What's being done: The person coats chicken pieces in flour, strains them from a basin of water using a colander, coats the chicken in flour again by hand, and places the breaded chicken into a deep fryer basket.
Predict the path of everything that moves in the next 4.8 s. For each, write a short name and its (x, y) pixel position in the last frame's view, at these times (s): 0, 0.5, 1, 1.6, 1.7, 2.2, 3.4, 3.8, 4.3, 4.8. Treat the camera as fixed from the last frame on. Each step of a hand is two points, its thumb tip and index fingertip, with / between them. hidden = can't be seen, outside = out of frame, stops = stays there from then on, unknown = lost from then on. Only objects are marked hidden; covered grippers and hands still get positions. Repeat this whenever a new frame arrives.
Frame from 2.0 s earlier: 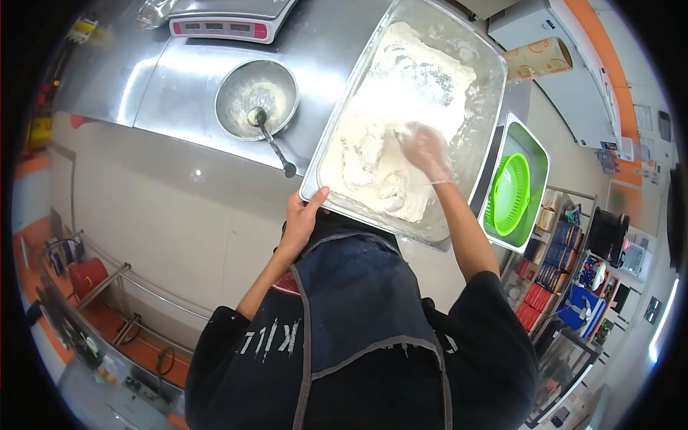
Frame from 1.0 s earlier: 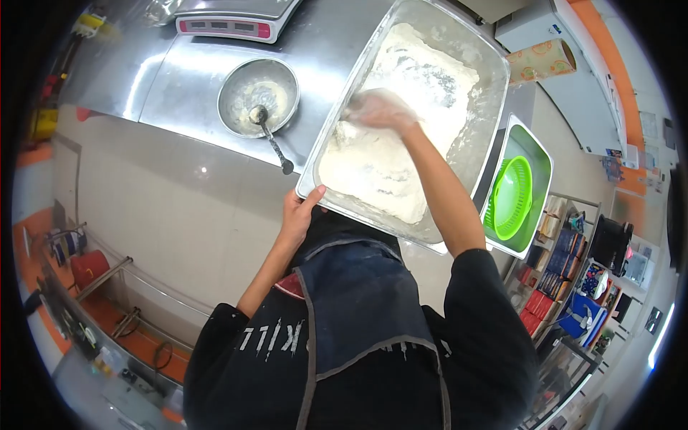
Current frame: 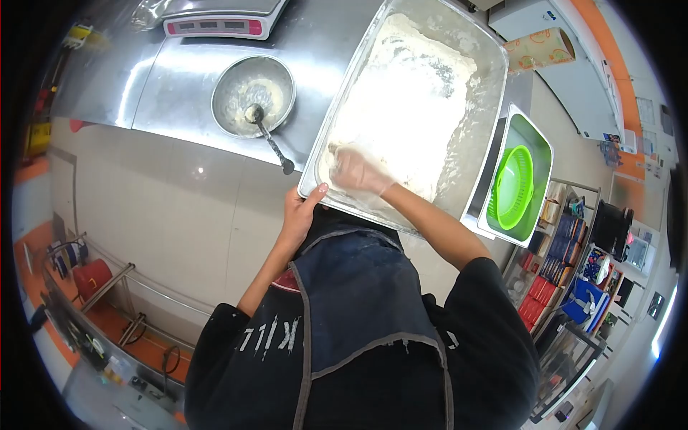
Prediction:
flour-coated chicken piece: (338, 164) (350, 151) (363, 137) (363, 146) (363, 148) (362, 144) (363, 131) hidden hidden hidden
right hand: (333, 166)/(336, 160) (348, 155)/(356, 148) (359, 139)/(356, 128) (369, 131)/(381, 129) (366, 134)/(376, 126) (366, 142)/(379, 131) (378, 116)/(386, 112) (333, 168)/(344, 154) (388, 189)/(397, 178) (393, 158)/(398, 139)

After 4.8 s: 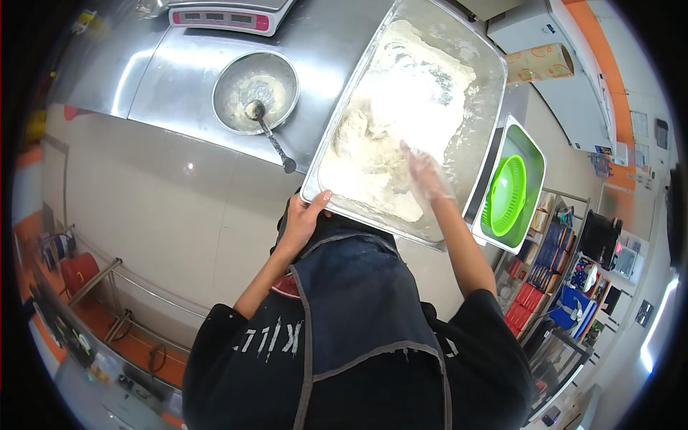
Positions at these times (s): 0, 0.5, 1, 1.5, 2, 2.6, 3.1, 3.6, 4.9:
flour-coated chicken piece: (395, 179) (395, 179) (395, 179) (395, 179) (395, 179) (341, 166) (349, 163) hidden hidden
flour-coated chicken piece: hidden hidden hidden hidden hidden hidden hidden (384, 126) (415, 115)
right hand: (392, 162)/(397, 144) (346, 135)/(346, 132) (346, 182)/(352, 154) (331, 143)/(342, 138) (391, 148)/(393, 152) (347, 137)/(347, 139) (365, 162)/(376, 165) (393, 126)/(399, 122) (368, 187)/(371, 180)

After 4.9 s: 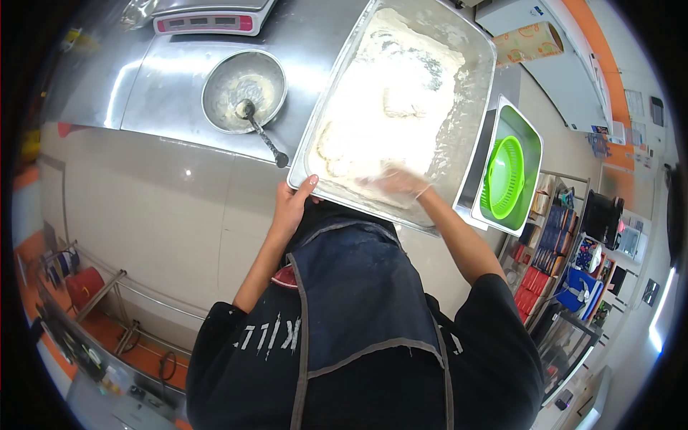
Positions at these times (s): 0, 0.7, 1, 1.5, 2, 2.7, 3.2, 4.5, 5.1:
flour-coated chicken piece: hidden (330, 144) (345, 122) (339, 157) (325, 161) (343, 159) (365, 163) hidden hidden
flour-coated chicken piece: hidden hidden hidden hidden hidden hidden (349, 128) (339, 150) (345, 151)
right hand: (362, 177)/(365, 170) (333, 163)/(331, 152) (349, 136)/(357, 132) (344, 160)/(336, 147) (333, 173)/(337, 157) (350, 161)/(353, 149) (349, 176)/(357, 168) (342, 160)/(357, 151) (346, 156)/(358, 143)

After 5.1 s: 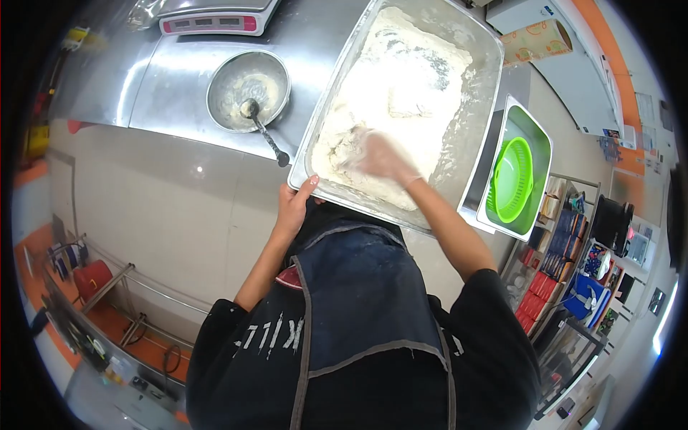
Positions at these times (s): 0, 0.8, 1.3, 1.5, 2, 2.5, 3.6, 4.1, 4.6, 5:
flour-coated chicken piece: hidden (380, 167) (380, 167) (378, 178) (401, 166) (410, 149) (534, 270) outside outside outside
flour-coated chicken piece: (348, 150) (394, 119) hidden hidden hidden hidden hidden hidden hidden hidden
left hand: (314, 175)/(321, 179) (318, 177)/(324, 182) (317, 177)/(323, 182) (315, 174)/(322, 177) (315, 175)/(321, 179) (315, 207)/(299, 221) outside/(604, 373) (331, 266)/(327, 265) (445, 321)/(441, 317) (431, 365)/(428, 363)
right hand: (348, 156)/(361, 143) (386, 128)/(397, 113) (406, 186)/(409, 184) (387, 186)/(388, 187) (398, 168)/(405, 162) (412, 140)/(420, 138) (589, 278)/(572, 270) outside/(467, 428) outside outside

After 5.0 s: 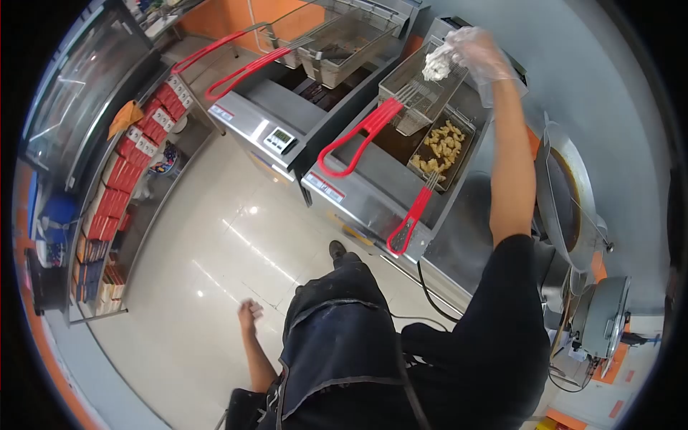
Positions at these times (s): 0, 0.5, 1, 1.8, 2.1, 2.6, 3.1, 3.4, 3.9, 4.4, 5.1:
flour-coated chicken piece: (439, 62) (426, 75) (420, 92) hidden hidden hidden hidden hidden hidden hidden hidden
left hand: (246, 302)/(251, 301) (283, 346)/(288, 345) (294, 364)/(295, 361) outside outside outside outside outside outside unknown
right hand: (448, 39)/(447, 41) (429, 67)/(430, 66) (400, 17)/(394, 16) outside outside outside outside outside outside outside outside

